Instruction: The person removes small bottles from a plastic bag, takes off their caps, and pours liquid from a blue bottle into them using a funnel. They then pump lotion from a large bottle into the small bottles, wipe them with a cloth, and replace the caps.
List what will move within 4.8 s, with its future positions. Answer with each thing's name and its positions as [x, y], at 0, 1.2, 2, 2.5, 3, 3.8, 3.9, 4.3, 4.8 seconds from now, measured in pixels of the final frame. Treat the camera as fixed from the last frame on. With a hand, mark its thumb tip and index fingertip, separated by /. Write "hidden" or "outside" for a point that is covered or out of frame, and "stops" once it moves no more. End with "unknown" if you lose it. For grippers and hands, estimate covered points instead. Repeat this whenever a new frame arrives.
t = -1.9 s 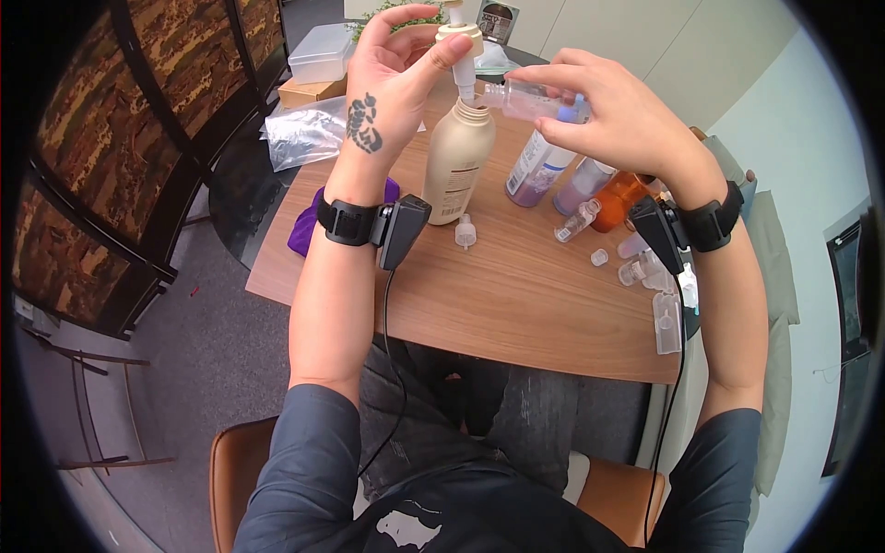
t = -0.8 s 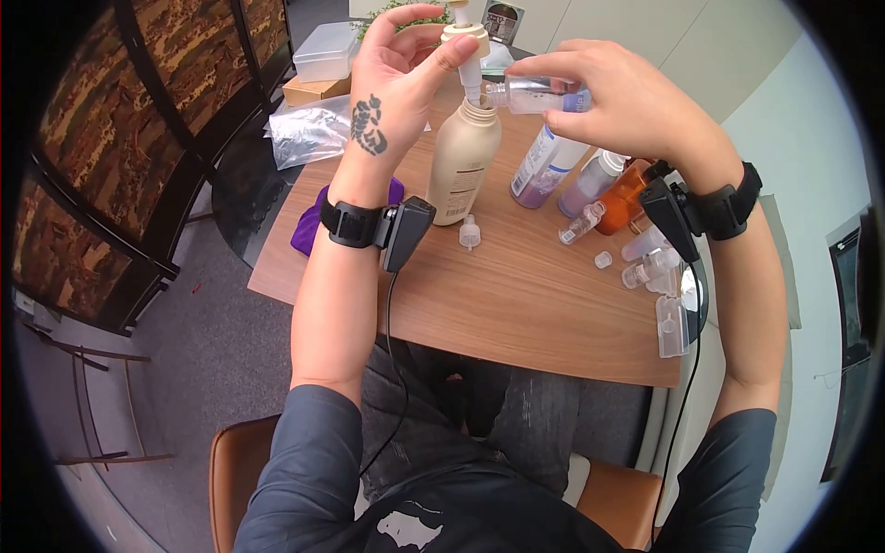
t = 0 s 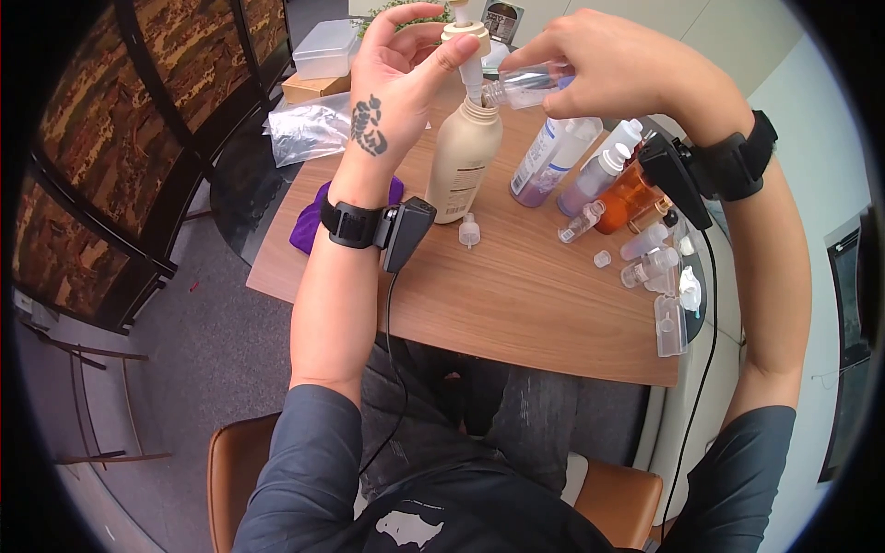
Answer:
cream pump head: [465, 33] [464, 33] [463, 33] [464, 33] [464, 36] [489, 72] [486, 76] stops
small clear travel bottle: [531, 87] [530, 84] [525, 85] [530, 88] [552, 176] [541, 228] stops
left hand: [461, 41]/[438, 10] [460, 42]/[436, 12] [460, 43]/[438, 13] [460, 44]/[436, 15] [462, 43]/[438, 13] [498, 96]/[467, 41] [498, 102]/[469, 46] [482, 96]/[461, 49] [477, 91]/[473, 64]
right hand: [562, 101]/[531, 72] [556, 106]/[532, 77] [552, 105]/[532, 73] [556, 104]/[522, 71] [554, 189]/[556, 144] [492, 187]/[532, 128] [464, 181]/[515, 130] [441, 153]/[500, 120] [460, 156]/[497, 121]

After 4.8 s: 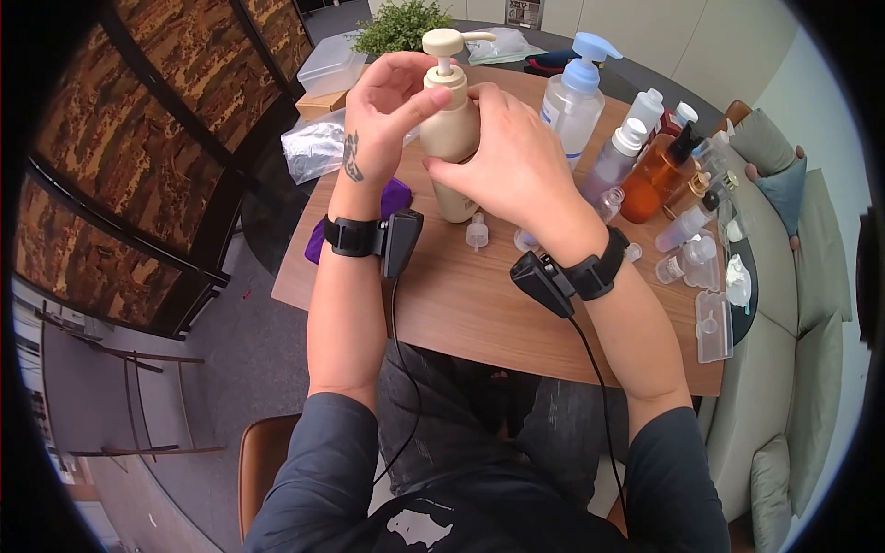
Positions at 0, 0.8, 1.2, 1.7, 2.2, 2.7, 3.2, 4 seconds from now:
right hand: [440, 159]/[477, 114] [466, 182]/[473, 91] [454, 160]/[475, 83] [464, 156]/[474, 82] [444, 157]/[470, 82] [449, 160]/[482, 70] [441, 161]/[478, 61] [447, 153]/[492, 59]

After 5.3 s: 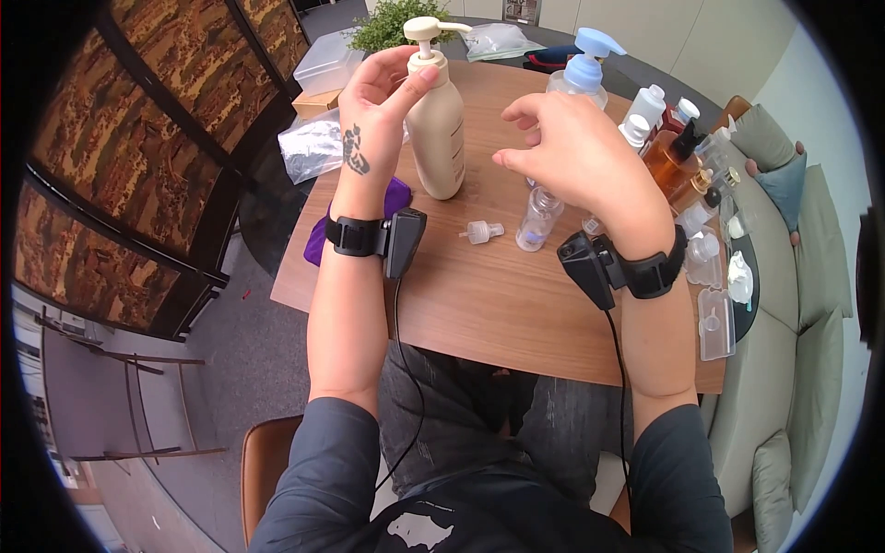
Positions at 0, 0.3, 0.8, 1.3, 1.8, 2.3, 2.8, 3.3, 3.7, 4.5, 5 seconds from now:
large cream lotion bottle: [437, 134] [437, 133] [466, 140] [466, 140] [466, 140] [466, 140] [466, 140] [468, 118] [456, 126] stops
purple cloth: [396, 195] [396, 195] [396, 195] [380, 221] [459, 213] [443, 260] [473, 287] stops
left hand: [433, 70]/[418, 49] [424, 68]/[415, 46] [350, 90]/[357, 72] [344, 220]/[365, 201] [408, 185]/[440, 158] [384, 218]/[399, 194] [393, 154]/[381, 123] [453, 74]/[410, 53] [446, 73]/[400, 57] [431, 78]/[408, 58] [441, 79]/[398, 53]
right hand: [507, 153]/[517, 119] [506, 151]/[518, 111] [515, 185]/[503, 134] [497, 211]/[468, 144] [463, 185]/[455, 172] [496, 168]/[483, 139] [515, 161]/[518, 130] [453, 168]/[436, 140] [467, 172]/[437, 135] [480, 176]/[439, 136] [448, 195]/[451, 168]

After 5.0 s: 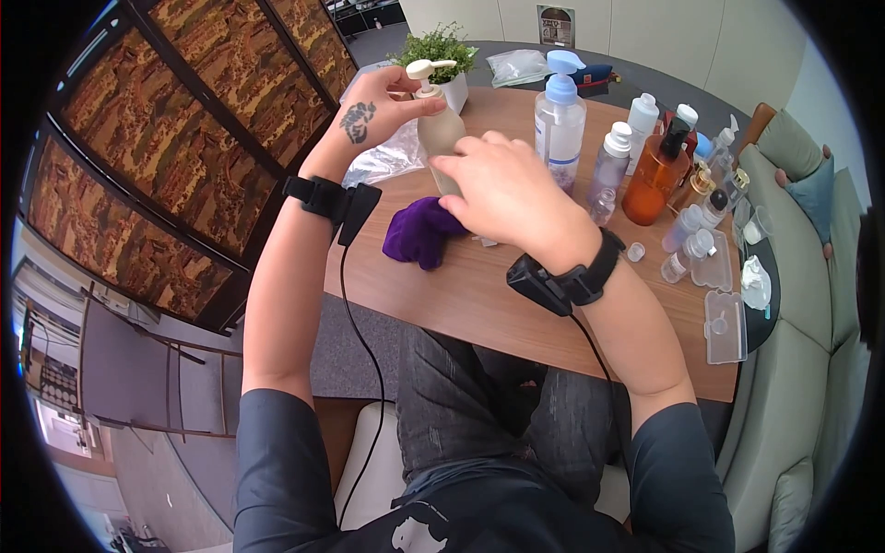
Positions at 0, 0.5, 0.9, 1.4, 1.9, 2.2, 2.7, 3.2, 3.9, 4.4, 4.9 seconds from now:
large cream lotion bottle: [441, 140] [443, 138] [447, 137] [455, 135] [460, 142] [460, 140] [449, 126] [441, 128] stops
cream pump head: [426, 87] [427, 87] [429, 85] [442, 86] [442, 82] [435, 76] [430, 64] [419, 72] stops
purple cloth: [420, 229] [420, 229] [420, 229] [420, 229] [420, 229] [420, 229] [420, 229] [420, 229] [486, 184] [502, 176] [446, 230]
left hand: [444, 107]/[414, 87] [437, 106]/[419, 85] [436, 109]/[424, 87] [446, 108]/[433, 83] [445, 100]/[444, 84] [441, 90]/[436, 80] [436, 80]/[433, 70] [422, 89]/[417, 64] [474, 218]/[489, 186] [486, 210]/[500, 187] [418, 265]/[444, 238]
right hand: [449, 197]/[453, 176] [435, 229]/[419, 191] [426, 235]/[412, 205] [430, 238]/[414, 198] [422, 249]/[408, 215] [418, 283]/[401, 249] [429, 307]/[413, 291] [494, 281]/[474, 271] [506, 281]/[493, 273] stops

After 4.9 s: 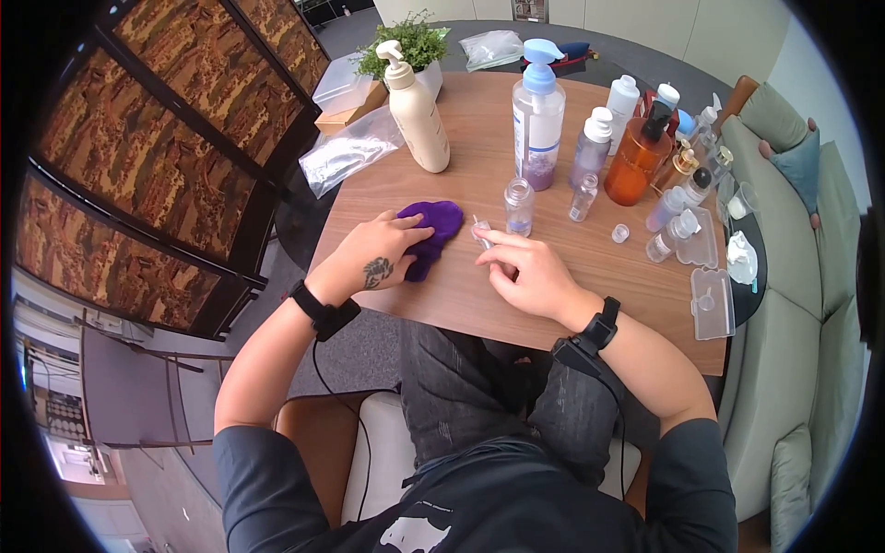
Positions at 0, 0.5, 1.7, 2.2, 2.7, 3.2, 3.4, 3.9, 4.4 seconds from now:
small clear travel bottle: [519, 209] [519, 209] [524, 205] [534, 209] [533, 212] [532, 213] [532, 213] [532, 217] [473, 179]
small translucent pump cap: [483, 232] [482, 229] [467, 172] [511, 183] [512, 180] [514, 187] [518, 182] [518, 186] [461, 150]
purple cloth: [430, 229] [472, 185] [422, 195] stops
tiny translucent cap: [619, 234] [619, 234] [619, 234] [619, 234] [619, 234] [619, 234] [619, 234] [619, 234] [599, 221]
left hand: [405, 261]/[428, 231] [453, 213]/[471, 185] [474, 186]/[462, 161] [511, 203]/[517, 167] [511, 196]/[522, 163] [515, 201]/[526, 178] [519, 198]/[527, 175] [526, 200]/[532, 184] [472, 155]/[466, 142]
right hand: [495, 272]/[486, 266] [497, 267]/[486, 260] [515, 226]/[522, 185] [516, 221]/[525, 183] [516, 223]/[526, 185] [514, 223]/[526, 184] [514, 221]/[526, 184] [509, 228]/[519, 189] [600, 226]/[603, 213]

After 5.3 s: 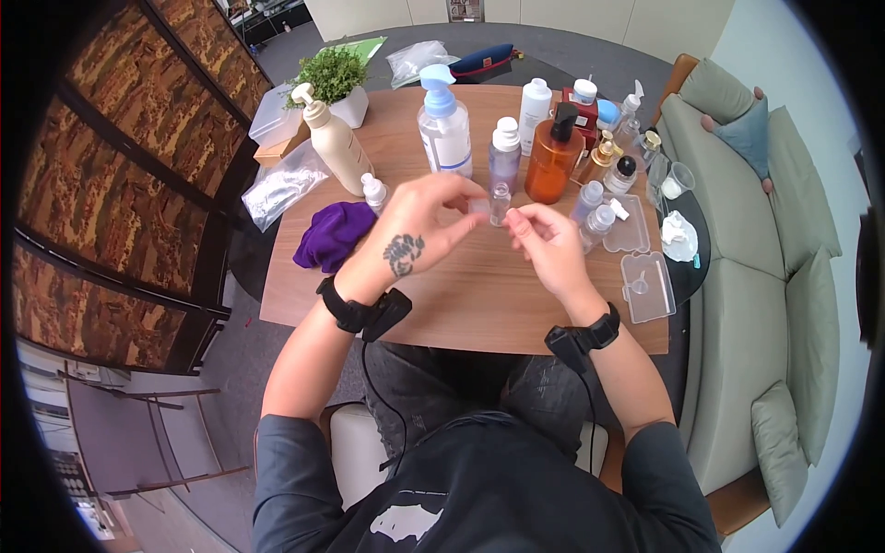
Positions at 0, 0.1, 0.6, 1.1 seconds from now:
tiny translucent cap: [478, 207] [476, 186] [495, 193] [504, 197]
slim clear vial: [499, 205] [499, 205] [512, 216] [518, 214]
left hand: [480, 221]/[482, 199] [481, 196]/[481, 180] [512, 199]/[507, 185] [516, 197]/[525, 180]
right hand: [504, 224]/[505, 217] [517, 216]/[526, 196] [492, 219]/[503, 195] [500, 219]/[511, 192]

